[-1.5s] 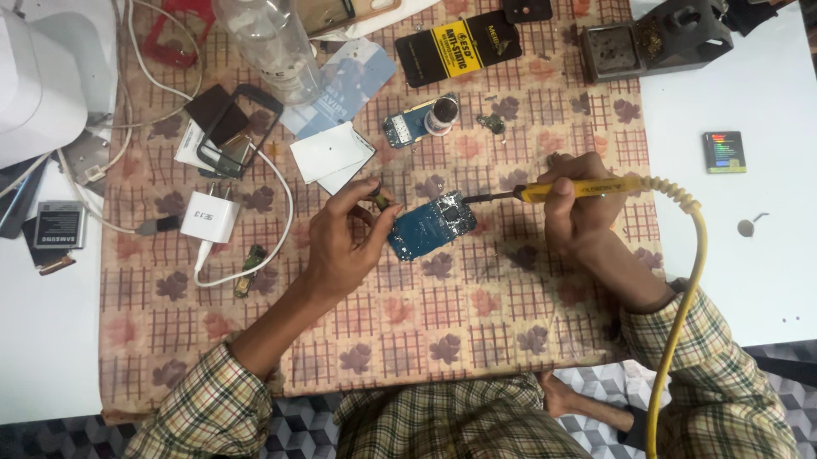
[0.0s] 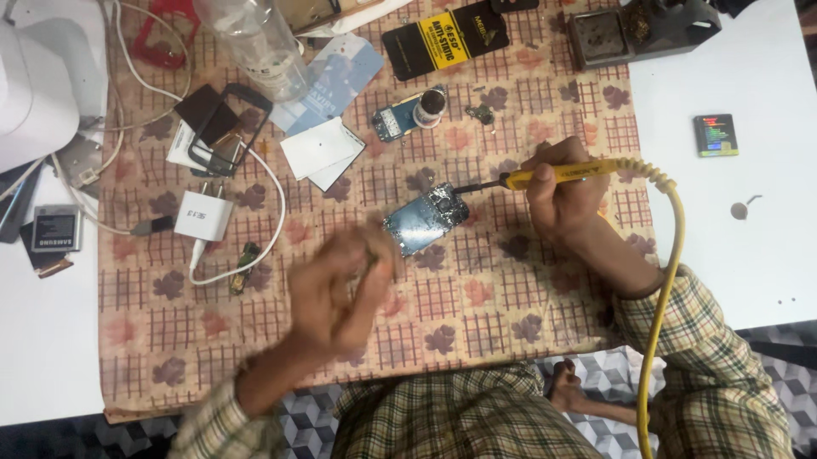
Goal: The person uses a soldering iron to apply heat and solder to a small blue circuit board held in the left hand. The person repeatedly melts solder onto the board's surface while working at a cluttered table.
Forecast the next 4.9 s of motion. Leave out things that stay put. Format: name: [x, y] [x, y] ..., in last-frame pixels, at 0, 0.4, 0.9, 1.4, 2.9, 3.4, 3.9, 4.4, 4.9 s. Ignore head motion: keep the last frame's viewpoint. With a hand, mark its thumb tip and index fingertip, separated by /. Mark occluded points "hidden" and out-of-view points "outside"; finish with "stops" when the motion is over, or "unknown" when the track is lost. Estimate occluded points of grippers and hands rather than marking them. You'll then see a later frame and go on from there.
yellow soldering iron: [557, 173] [554, 172] [551, 170] [557, 171] [537, 183] stops
small black and green screwdriver: [373, 252] hidden hidden hidden [342, 261] [351, 196] [341, 189] [346, 193] [351, 196]
left hand: [385, 271]/[372, 272] [405, 379]/[406, 385] [408, 391]/[421, 394] [414, 408]/[424, 416] [363, 256]/[367, 256] [350, 187]/[345, 176] [332, 179]/[327, 166] [343, 183]/[333, 171] [352, 192]/[340, 178]
right hand: [539, 162]/[539, 164] [539, 158]/[539, 160] [533, 160]/[535, 160] [538, 159]/[540, 160] [520, 174]/[525, 170] stops

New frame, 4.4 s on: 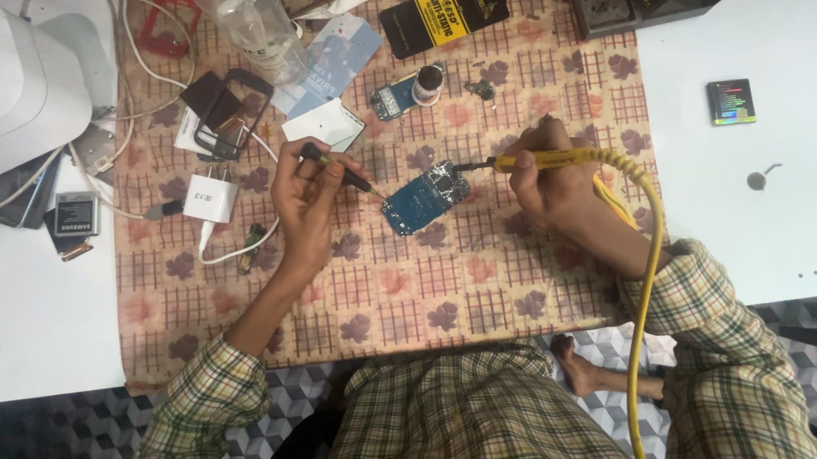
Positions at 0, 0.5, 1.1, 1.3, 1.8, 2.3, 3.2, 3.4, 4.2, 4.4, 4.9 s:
small black and green screwdriver: [342, 172] [346, 174] [357, 183] [356, 182] [355, 177] [358, 173] stops
left hand: [338, 162]/[328, 150] [347, 170]/[335, 156] [363, 186]/[362, 152] [361, 185]/[358, 147] [364, 185]/[340, 161] [370, 183]/[340, 151] [370, 182]/[341, 152] [370, 181]/[342, 149] stops
right hand: [517, 151]/[528, 149] [516, 151]/[523, 149] [518, 151]/[526, 151] [517, 157]/[522, 151] [520, 147]/[525, 145] [521, 146]/[524, 147] [530, 143]/[532, 144] [527, 149]/[526, 147] [530, 141]/[525, 145] stops

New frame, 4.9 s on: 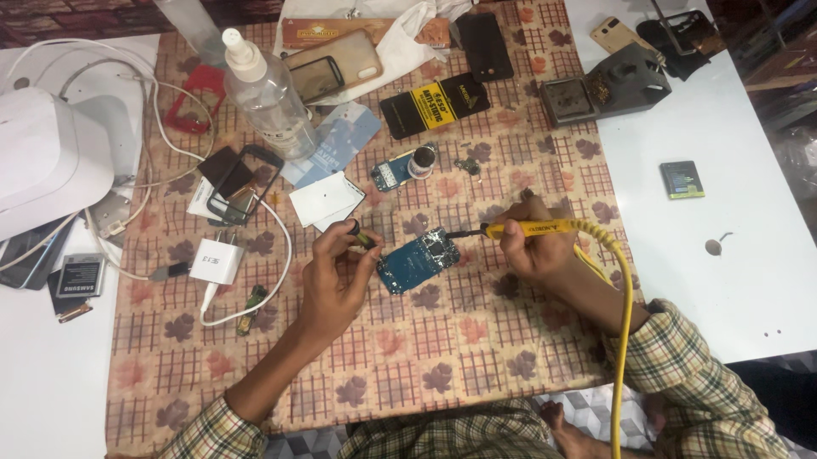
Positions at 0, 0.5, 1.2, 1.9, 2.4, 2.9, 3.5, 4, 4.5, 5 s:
yellow soldering iron: [526, 228] [526, 224] [527, 220] [526, 218] [526, 217] stops
small black and green screwdriver: [364, 240] [364, 241] [365, 240] [366, 241] [367, 241] [370, 244] [374, 245] stops
left hand: [374, 252]/[350, 220] [373, 253]/[351, 221] [375, 253]/[353, 221] [375, 254]/[355, 221] [376, 257]/[356, 224] [380, 258]/[360, 228] [380, 262]/[363, 229] [381, 262]/[368, 233] stops

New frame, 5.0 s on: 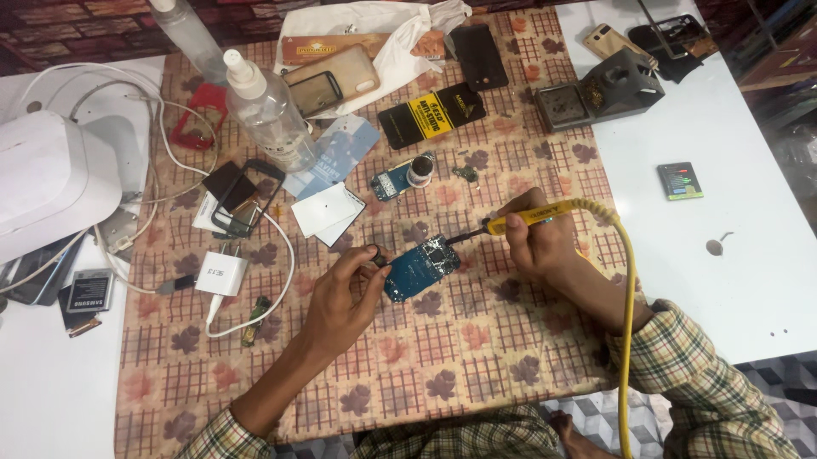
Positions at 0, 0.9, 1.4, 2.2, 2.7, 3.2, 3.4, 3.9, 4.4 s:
yellow soldering iron: [527, 218] [528, 217] [527, 216] [526, 216] [529, 210] [531, 206] [546, 195] [514, 206] [506, 215]
right hand: [511, 212]/[508, 214] [514, 212]/[509, 212] [514, 211]/[509, 213] [510, 210]/[505, 215] [516, 201]/[510, 211] [517, 198]/[511, 209] [545, 187]/[530, 186] [500, 205]/[495, 192] [490, 218]/[486, 203]

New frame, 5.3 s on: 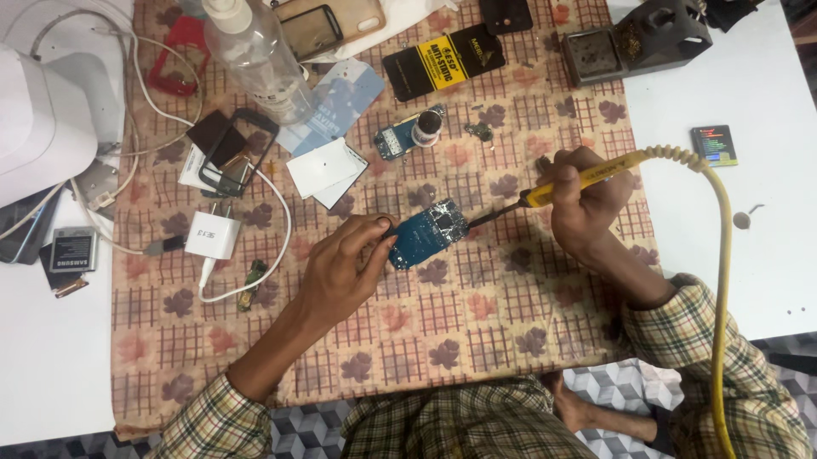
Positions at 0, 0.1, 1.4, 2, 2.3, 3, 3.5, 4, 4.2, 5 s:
yellow soldering iron: [569, 184] [569, 186] [563, 201] stops
right hand: [566, 168]/[552, 182] [566, 173]/[552, 184] [547, 182]/[541, 192] [547, 178]/[541, 186] [539, 182]/[539, 190] stops

